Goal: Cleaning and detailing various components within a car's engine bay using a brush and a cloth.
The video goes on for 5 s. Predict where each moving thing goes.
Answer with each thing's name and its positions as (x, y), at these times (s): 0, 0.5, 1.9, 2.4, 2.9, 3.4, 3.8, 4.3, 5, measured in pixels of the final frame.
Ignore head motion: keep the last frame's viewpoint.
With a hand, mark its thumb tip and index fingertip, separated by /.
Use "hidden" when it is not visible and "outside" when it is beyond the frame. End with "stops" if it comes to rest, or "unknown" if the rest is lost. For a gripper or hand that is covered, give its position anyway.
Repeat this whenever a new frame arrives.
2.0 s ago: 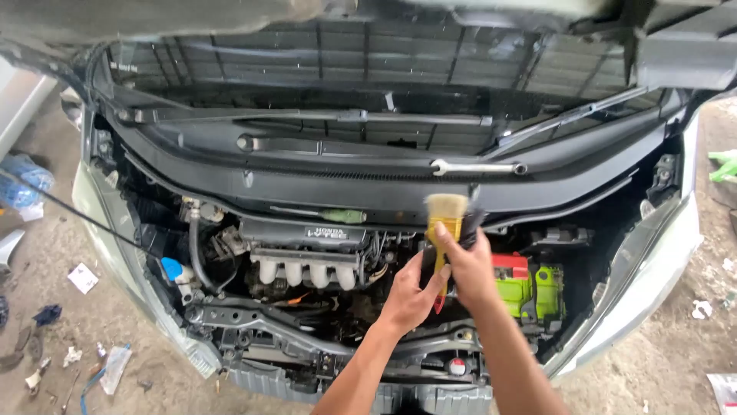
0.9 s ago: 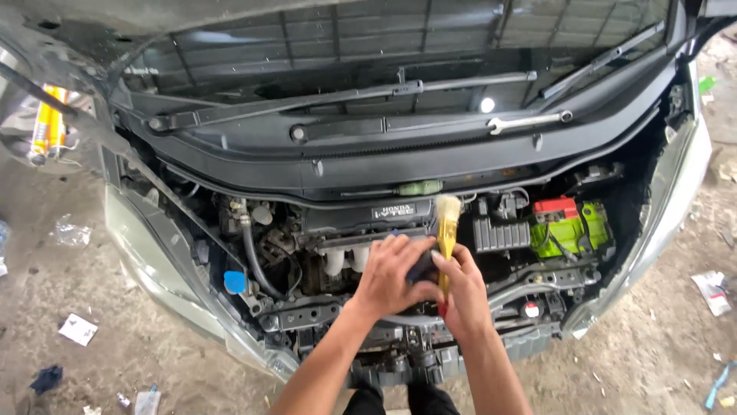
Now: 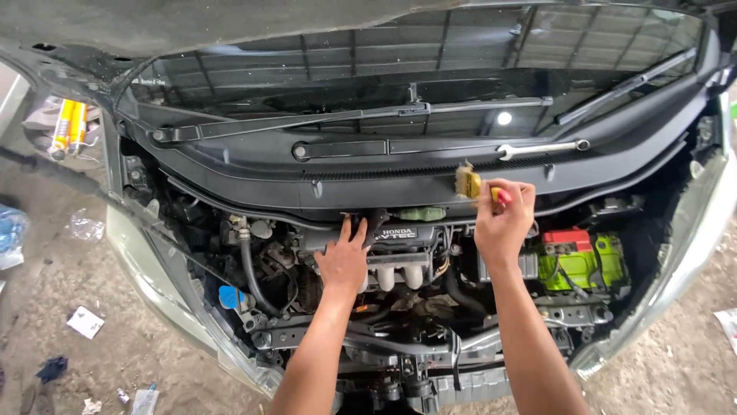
yellow paintbrush with red handle tip: (480, 188) (479, 188) (442, 193) (378, 207) (373, 204) (378, 234) (386, 237) (327, 234) (352, 231)
dark navy cloth: (368, 225) (355, 242) (344, 253) (367, 291) (332, 262) (304, 265) (289, 259) (270, 255) (267, 249)
left hand: (366, 247)/(364, 220) (360, 265)/(360, 240) (337, 274)/(345, 257) (365, 286)/(361, 279) (348, 268)/(314, 252) (318, 273)/(286, 262) (292, 258)/(271, 258) (271, 250)/(253, 244) (267, 253)/(241, 239)
right hand: (489, 183)/(489, 182) (468, 186)/(473, 180) (431, 185)/(433, 171) (365, 208)/(361, 188) (357, 207)/(356, 192) (366, 240)/(364, 224) (378, 228)/(381, 209) (313, 237)/(311, 212) (351, 218)/(350, 219)

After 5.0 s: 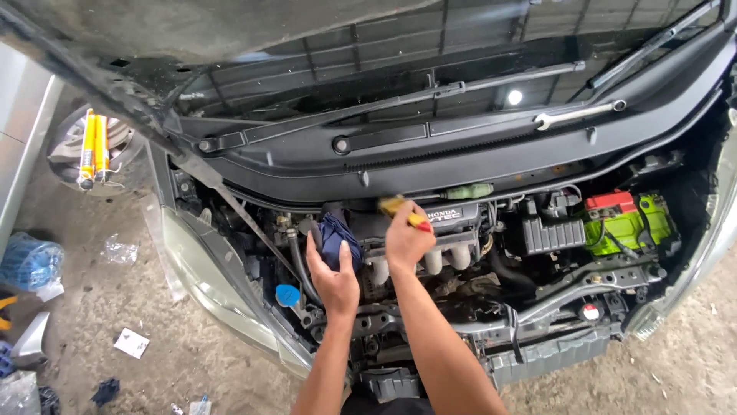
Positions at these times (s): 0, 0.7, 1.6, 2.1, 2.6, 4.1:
yellow paintbrush with red handle tip: (407, 216) (481, 180) (547, 245) (546, 246) (545, 250) (545, 257)
dark navy cloth: (336, 239) (366, 219) (466, 155) (440, 165) (425, 180) (370, 164)
left hand: (339, 242)/(308, 232) (373, 225)/(347, 215) (459, 177)/(462, 157) (431, 190)/(428, 168) (414, 208)/(410, 184) (386, 183)/(396, 162)
right hand: (406, 203)/(403, 205) (472, 174)/(474, 176) (546, 237)/(538, 230) (545, 240)/(539, 231) (542, 242)/(534, 234) (543, 249)/(537, 241)

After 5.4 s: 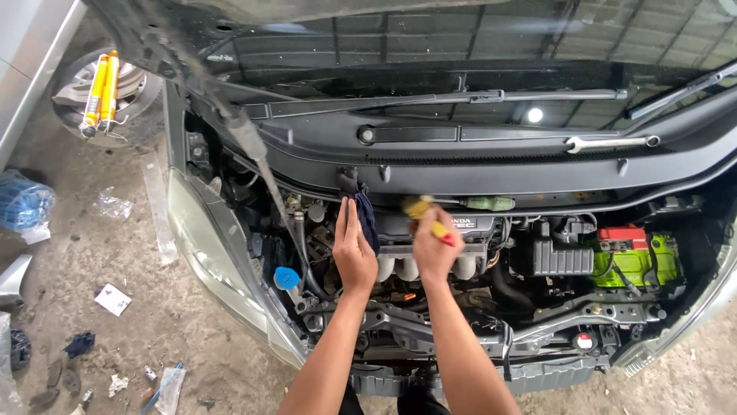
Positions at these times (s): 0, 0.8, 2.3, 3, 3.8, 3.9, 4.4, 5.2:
yellow paintbrush with red handle tip: (430, 221) (500, 304) (470, 326) (408, 234) (363, 207) (374, 207) (371, 212) (325, 201)
dark navy cloth: (360, 210) (436, 183) (349, 214) (289, 291) (308, 171) (302, 168) stops
left hand: (357, 228)/(353, 200) (424, 208)/(450, 199) (387, 209)/(391, 201) (283, 289)/(277, 269) (298, 179)/(301, 161) (290, 178)/(296, 158) (274, 169)/(289, 152) (276, 169)/(287, 151)
right hand: (426, 212)/(425, 209) (502, 296)/(499, 289) (473, 317)/(474, 311) (401, 224)/(407, 215) (353, 204)/(355, 199) (372, 202)/(373, 200) (368, 200)/(375, 199) (324, 191)/(327, 187)

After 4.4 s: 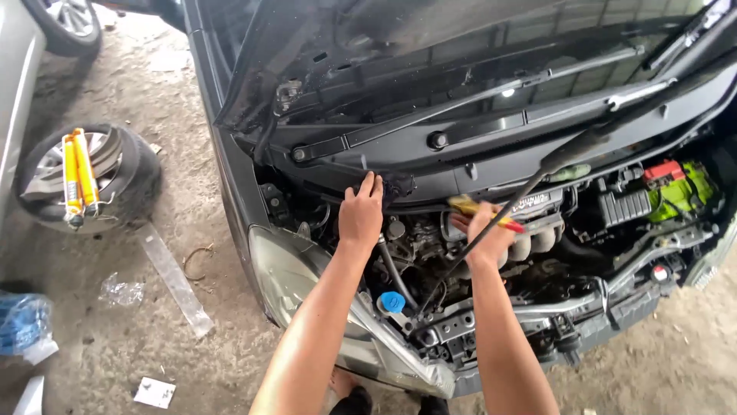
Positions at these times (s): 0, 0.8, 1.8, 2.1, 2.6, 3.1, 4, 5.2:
yellow paintbrush with red handle tip: (484, 214) (453, 216) (483, 191) (489, 186) (472, 192) (437, 207) (411, 222) (537, 250)
dark navy cloth: (394, 188) (396, 188) (394, 189) (393, 189) (393, 187) (391, 190) (337, 200) (403, 188)
left hand: (367, 202)/(377, 181) (371, 201)/(377, 180) (375, 202)/(377, 180) (374, 201)/(376, 180) (375, 200)/(377, 178) (374, 199)/(376, 177) (329, 203)/(320, 185) (411, 198)/(395, 175)
right hand: (481, 203)/(480, 202) (451, 206)/(447, 202) (473, 193)/(477, 186) (482, 185)/(483, 173) (486, 191)/(489, 180) (425, 215)/(425, 202) (407, 228)/(394, 216) (528, 247)/(530, 234)

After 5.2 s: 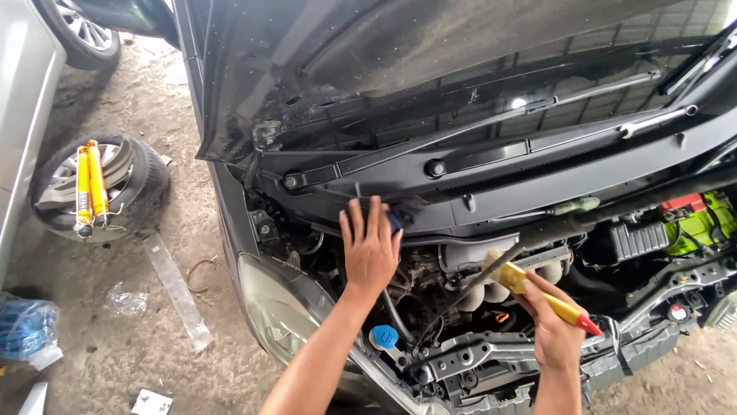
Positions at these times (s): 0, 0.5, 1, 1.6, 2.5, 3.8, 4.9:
yellow paintbrush with red handle tip: (536, 292) (519, 273) (541, 288) (532, 286) (441, 233) (511, 405) (325, 218)
dark navy cloth: (394, 220) (412, 226) (463, 227) (411, 241) (362, 248) (325, 204) (252, 209)
left hand: (402, 231)/(385, 206) (415, 236)/(408, 226) (464, 247)/(470, 232) (416, 255)/(408, 245) (378, 256)/(378, 238) (328, 209)/(321, 190) (261, 215)/(251, 193)
right hand: (526, 288)/(529, 274) (510, 271)/(511, 256) (533, 283)/(534, 272) (525, 275)/(526, 268) (429, 228)/(437, 224) (512, 396)/(502, 384) (320, 210)/(324, 202)

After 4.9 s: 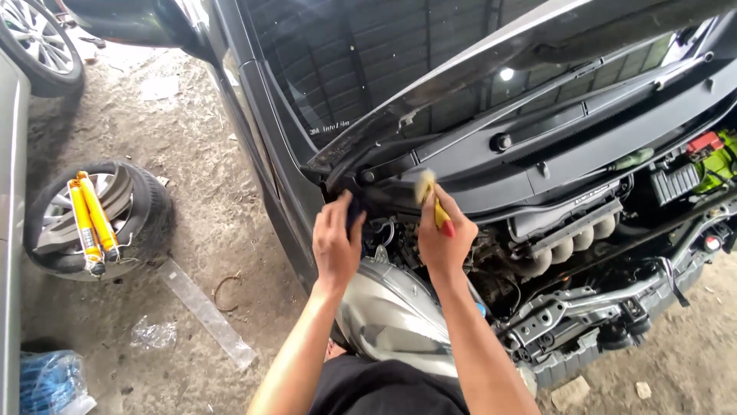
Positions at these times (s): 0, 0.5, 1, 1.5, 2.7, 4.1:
yellow paintbrush with red handle tip: (435, 204) (421, 203) (429, 195) (419, 191) (377, 202) (381, 232)
dark navy cloth: (354, 207) (373, 241) (372, 243) (374, 242) (368, 247) (364, 249)
left hand: (362, 212)/(352, 192) (371, 247)/(371, 232) (366, 251)/(370, 237) stops
right hand: (431, 197)/(431, 189) (420, 195)/(417, 187) (427, 186)/(427, 187) (425, 177)/(416, 181) (372, 197)/(372, 187) (371, 234)/(367, 218)

